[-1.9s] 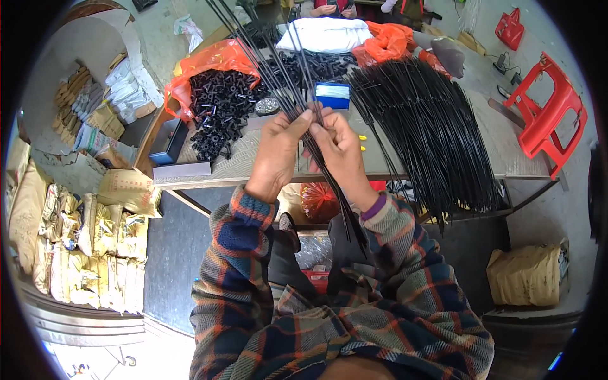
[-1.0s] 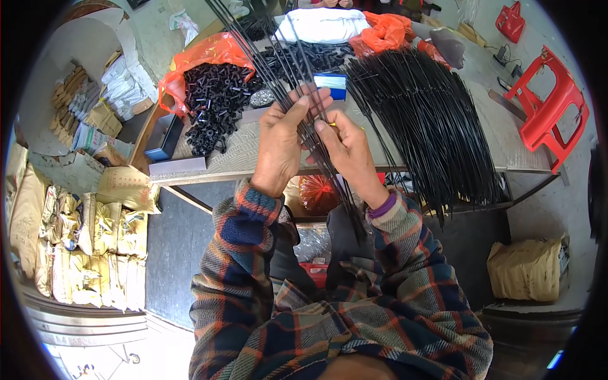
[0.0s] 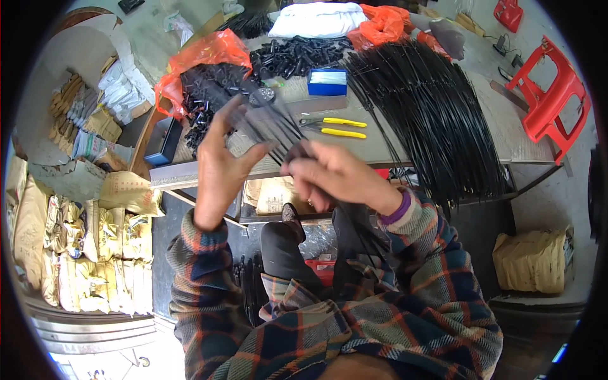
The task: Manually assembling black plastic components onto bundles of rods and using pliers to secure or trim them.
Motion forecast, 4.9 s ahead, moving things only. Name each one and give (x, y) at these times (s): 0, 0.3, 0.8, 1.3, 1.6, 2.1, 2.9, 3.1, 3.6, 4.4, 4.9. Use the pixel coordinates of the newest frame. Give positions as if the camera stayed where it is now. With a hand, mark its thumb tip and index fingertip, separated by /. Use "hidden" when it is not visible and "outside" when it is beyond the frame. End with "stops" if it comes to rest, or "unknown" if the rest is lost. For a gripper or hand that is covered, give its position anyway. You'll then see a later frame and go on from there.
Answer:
bundle of black umbrella ribs: (290, 152) (277, 158) (288, 169) (286, 165) (287, 158) (289, 152) (288, 154) (290, 153) (289, 154) (287, 161) hidden
thin silver wire: hidden hidden hidden hidden hidden hidden (296, 96) (298, 95) (289, 95) (284, 97) hidden
left hand: (267, 127)/(258, 116) (263, 134)/(271, 127) (276, 86)/(287, 75) (295, 183)/(297, 141) (296, 179)/(296, 141) (291, 180)/(296, 135) (290, 165)/(293, 136) (298, 171)/(295, 135) (297, 173)/(295, 135) (299, 180)/(295, 139) unknown
right hand: (295, 159)/(286, 167) (290, 187)/(283, 200) (293, 200)/(288, 203) (289, 202)/(287, 203) (313, 153)/(313, 153) (332, 79)/(333, 79) (309, 95)/(305, 94) (311, 94)/(306, 93) (300, 95)/(297, 92) (328, 75)/(328, 76) (306, 97)/(302, 98)

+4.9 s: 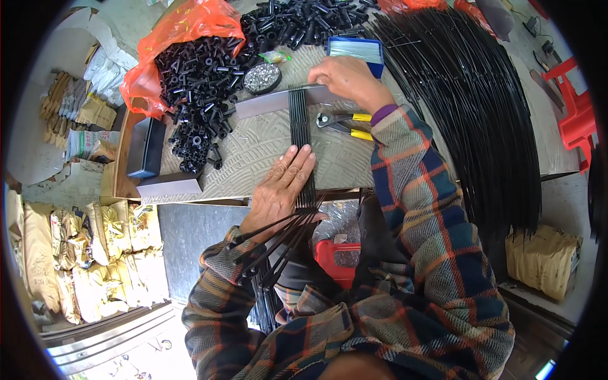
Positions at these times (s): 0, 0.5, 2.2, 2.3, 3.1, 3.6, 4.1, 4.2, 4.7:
bundle of black umbrella ribs: hidden hidden (309, 158) (309, 159) (290, 221) (282, 225) (288, 226) (292, 221) (291, 238)
thin silver wire: hidden hidden (356, 35) (352, 39) (310, 179) (298, 183) (306, 197) (294, 201) (245, 207)
right hand: (321, 79)/(316, 80) (318, 79)/(312, 80) (364, 38)/(363, 35) (362, 36)/(362, 34) (356, 182)/(330, 177) (351, 177)/(309, 177) (343, 193)/(321, 190) (340, 200)/(326, 195) (280, 237)/(255, 230)

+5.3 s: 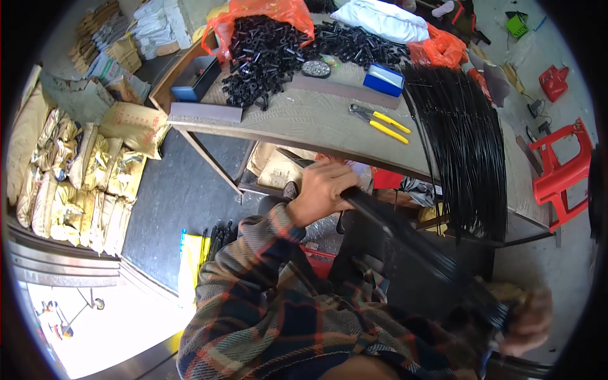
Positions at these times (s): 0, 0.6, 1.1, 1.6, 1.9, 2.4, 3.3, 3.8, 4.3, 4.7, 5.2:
bundle of black umbrella ribs: (389, 223) (314, 215) (320, 222) (334, 229) (324, 226) (322, 220) (310, 218) (315, 222) (318, 241) (333, 255) (337, 258)
long black plastic runner: hidden hidden hidden hidden hidden hidden hidden hidden (337, 141) (355, 164) (345, 172)
short black plastic notch cap: hidden hidden hidden hidden hidden hidden hidden hidden (313, 163) (334, 187) (331, 197)
thin silver wire: hidden hidden hidden hidden (316, 182) (316, 181) (315, 179) (317, 182) (319, 185) (339, 198) (356, 211)
thin silver wire: hidden hidden hidden hidden (314, 187) (309, 186) (302, 183) (309, 188) (317, 192) (337, 204) (354, 216)
left hand: (356, 195)/(353, 178) (313, 229)/(316, 220) (318, 232)/(323, 223) (333, 206)/(346, 209) (327, 195)/(337, 194) (322, 192)/(330, 192) (312, 187)/(320, 190) (315, 190)/(323, 193) (305, 190)/(319, 194) (322, 206)/(333, 208) (333, 224)/(327, 207)
right hand: (497, 346)/(497, 339) (319, 276)/(311, 267) (318, 247)/(312, 241) (353, 181)/(339, 163) (342, 188)/(339, 184) (335, 56)/(330, 53) (307, 55)/(309, 54) (295, 65)/(301, 58) (318, 153)/(312, 151) (334, 175)/(330, 172) (327, 187)/(325, 184)

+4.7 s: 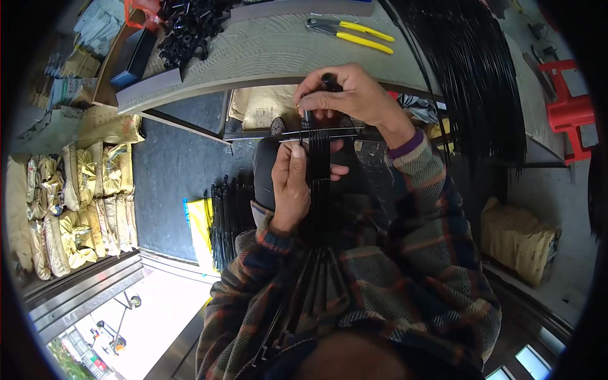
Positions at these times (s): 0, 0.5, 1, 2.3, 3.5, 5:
bundle of black umbrella ribs: (320, 204) (324, 211) (325, 210) (323, 206) (322, 203) (297, 202)
long black plastic runner: (331, 84) (317, 97) (320, 95) (335, 97) (333, 102) hidden
short black plastic notch cap: (307, 119) (302, 133) (303, 131) (300, 117) (300, 132) (272, 143)
thin silver wire: (318, 130) (342, 145) (346, 148) (340, 139) (336, 134) hidden
thin silver wire: (317, 139) (340, 153) (343, 155) (336, 147) (334, 141) hidden
thin silver wire: (321, 180) (328, 188) (329, 189) (328, 182) (325, 179) hidden
left hand: (297, 145)/(313, 144) (312, 167)/(303, 146) (317, 170)/(303, 142) (316, 162)/(301, 136) (312, 157)/(299, 145) (275, 162)/(263, 157)
right hand: (303, 104)/(298, 100) (292, 122)/(293, 116) (296, 118)/(294, 115) (308, 107)/(294, 102) (311, 124)/(301, 119) (292, 173)/(291, 170)

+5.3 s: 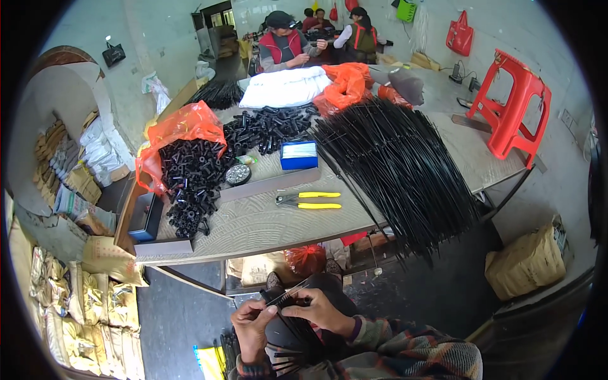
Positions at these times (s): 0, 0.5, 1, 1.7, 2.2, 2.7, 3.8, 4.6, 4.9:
bundle of black umbrella ribs: (296, 331) (302, 333) (302, 333) (306, 339) (309, 341) (310, 342) (310, 341) (300, 345) (298, 343)
long black plastic runner: hidden hidden hidden hidden (326, 262) (276, 269) (278, 282) (251, 294) (247, 298)
short black plastic notch cap: (267, 296) (278, 302) (279, 302) (285, 303) (287, 297) (293, 289) hidden (278, 301) (280, 300)
thin silver wire: (295, 288) (296, 289) (303, 289) (299, 294) (304, 290) (310, 285) hidden (284, 293) hidden
thin silver wire: hidden hidden (304, 293) (302, 296) (306, 294) (300, 294) (284, 300) (268, 306) (271, 305)
left hand: (272, 308)/(265, 307) (278, 308)/(277, 302) (280, 310)/(278, 303) (289, 316)/(288, 305) (288, 308)/(286, 303) (293, 300)/(291, 296) (290, 304)/(285, 293) (255, 315)/(265, 301) (254, 319)/(263, 301)
right hand: (285, 311)/(281, 304) (287, 312)/(284, 304) (290, 315)/(287, 308) (296, 317)/(289, 312) (336, 247)/(321, 255) (271, 281)/(258, 254) (275, 294)/(263, 272) (278, 314)/(278, 314) (273, 320)/(273, 318)

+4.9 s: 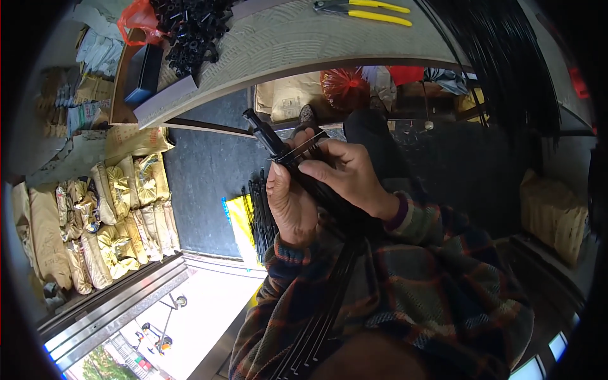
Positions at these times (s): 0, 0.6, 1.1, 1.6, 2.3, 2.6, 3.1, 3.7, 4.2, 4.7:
bundle of black umbrella ribs: (337, 209) (339, 206) (304, 169) (287, 191) (302, 204) (305, 209) (293, 205) (297, 204) (296, 205) (290, 207)
long black plastic runner: (267, 136) (268, 139) (264, 122) (235, 157) (243, 166) (244, 171) (233, 181) (233, 180) (237, 182) (237, 191)
thin silver wire: (302, 146) (308, 141) (314, 135) (273, 158) (276, 170) (286, 169) (276, 177) (265, 180) (279, 182) (273, 189)
left hand: (276, 168)/(291, 139) (266, 173)/(282, 140) (283, 149)/(254, 125) (255, 173)/(246, 163) (262, 187)/(254, 172) (262, 193)/(256, 171) (253, 195)/(250, 181) (250, 200)/(255, 183) (246, 200)/(256, 177) (250, 214)/(259, 183)
right hand: (304, 169)/(305, 165) (306, 168)/(293, 164) (290, 150)/(293, 137) (271, 175)/(270, 161) (279, 183)/(283, 175) (277, 191)/(276, 176) (279, 195)/(277, 183) (278, 191)/(278, 184) (280, 199)/(283, 187) (280, 201)/(280, 191)

